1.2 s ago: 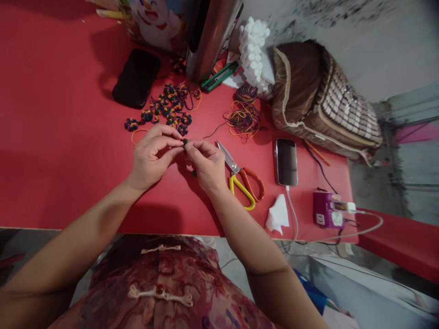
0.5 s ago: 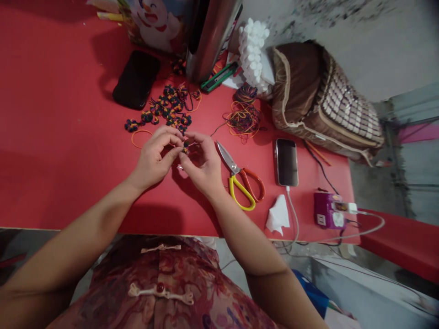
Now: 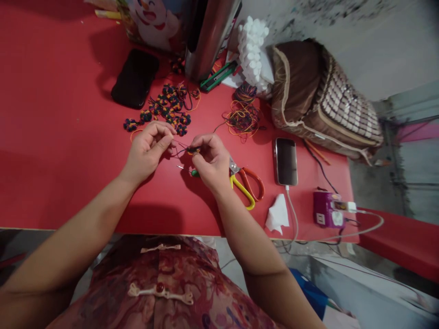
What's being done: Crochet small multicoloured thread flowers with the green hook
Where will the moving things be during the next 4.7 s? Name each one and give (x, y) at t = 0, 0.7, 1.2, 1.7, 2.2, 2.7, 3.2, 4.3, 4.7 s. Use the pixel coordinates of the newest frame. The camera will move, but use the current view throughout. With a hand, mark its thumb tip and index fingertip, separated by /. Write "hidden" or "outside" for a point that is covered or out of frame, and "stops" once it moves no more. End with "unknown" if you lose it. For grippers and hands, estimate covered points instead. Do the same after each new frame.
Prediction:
small multicoloured crocheted flower with thread ends: (193, 150) (182, 147) (183, 144) (181, 145) (179, 143) (181, 146) (180, 149) (177, 144) (176, 145)
left hand: (179, 136)/(173, 143) (188, 152)/(181, 146) (187, 148)/(177, 146) (185, 147)/(178, 145) (181, 146)/(173, 145) (186, 148)/(176, 148) (180, 150)/(174, 149) (186, 154)/(183, 135) (185, 150)/(186, 137)
right hand: (192, 155)/(193, 148) (187, 153)/(184, 152) (184, 149)/(186, 147) (183, 147)/(182, 149) (176, 149)/(184, 150) (181, 149)/(188, 146) (184, 152)/(189, 154) (184, 145)/(186, 143) (184, 146)/(186, 151)

